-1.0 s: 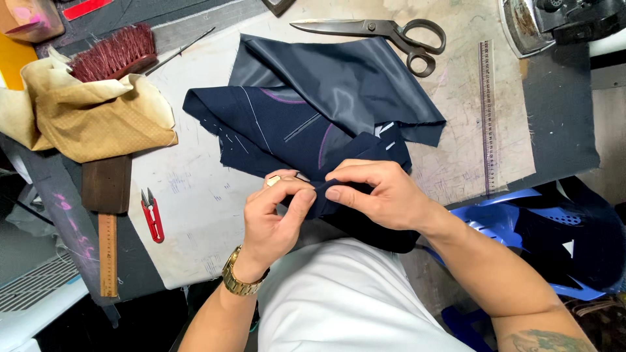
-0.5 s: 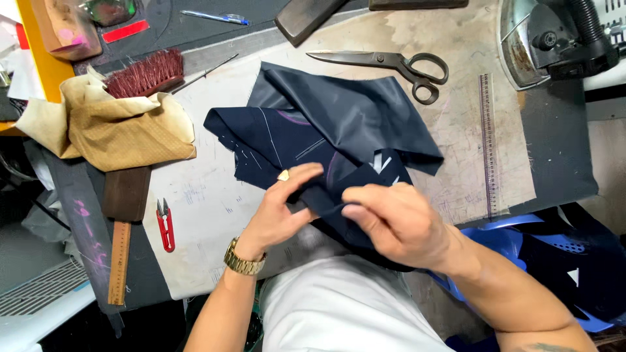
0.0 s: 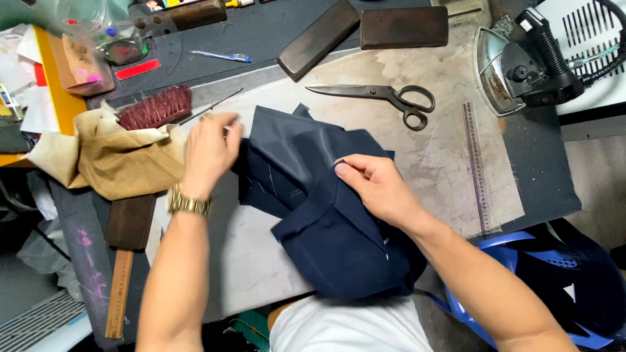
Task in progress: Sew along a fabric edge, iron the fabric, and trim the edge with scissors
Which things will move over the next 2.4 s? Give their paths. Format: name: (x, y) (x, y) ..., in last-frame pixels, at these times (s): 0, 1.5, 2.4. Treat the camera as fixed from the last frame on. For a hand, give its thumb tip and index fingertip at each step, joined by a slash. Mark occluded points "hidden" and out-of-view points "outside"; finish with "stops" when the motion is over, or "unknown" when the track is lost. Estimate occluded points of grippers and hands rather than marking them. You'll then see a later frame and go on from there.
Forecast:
navy fabric piece with grey satin lining: (328, 200) (349, 152) (350, 158)
long thin metal rod tool: (212, 106) (320, 183) (331, 198)
left hand: (244, 131)/(242, 129) (356, 173)/(350, 170) (372, 188)/(366, 186)
right hand: (343, 168)/(331, 170) (366, 185)/(354, 179) (382, 199)/(366, 191)

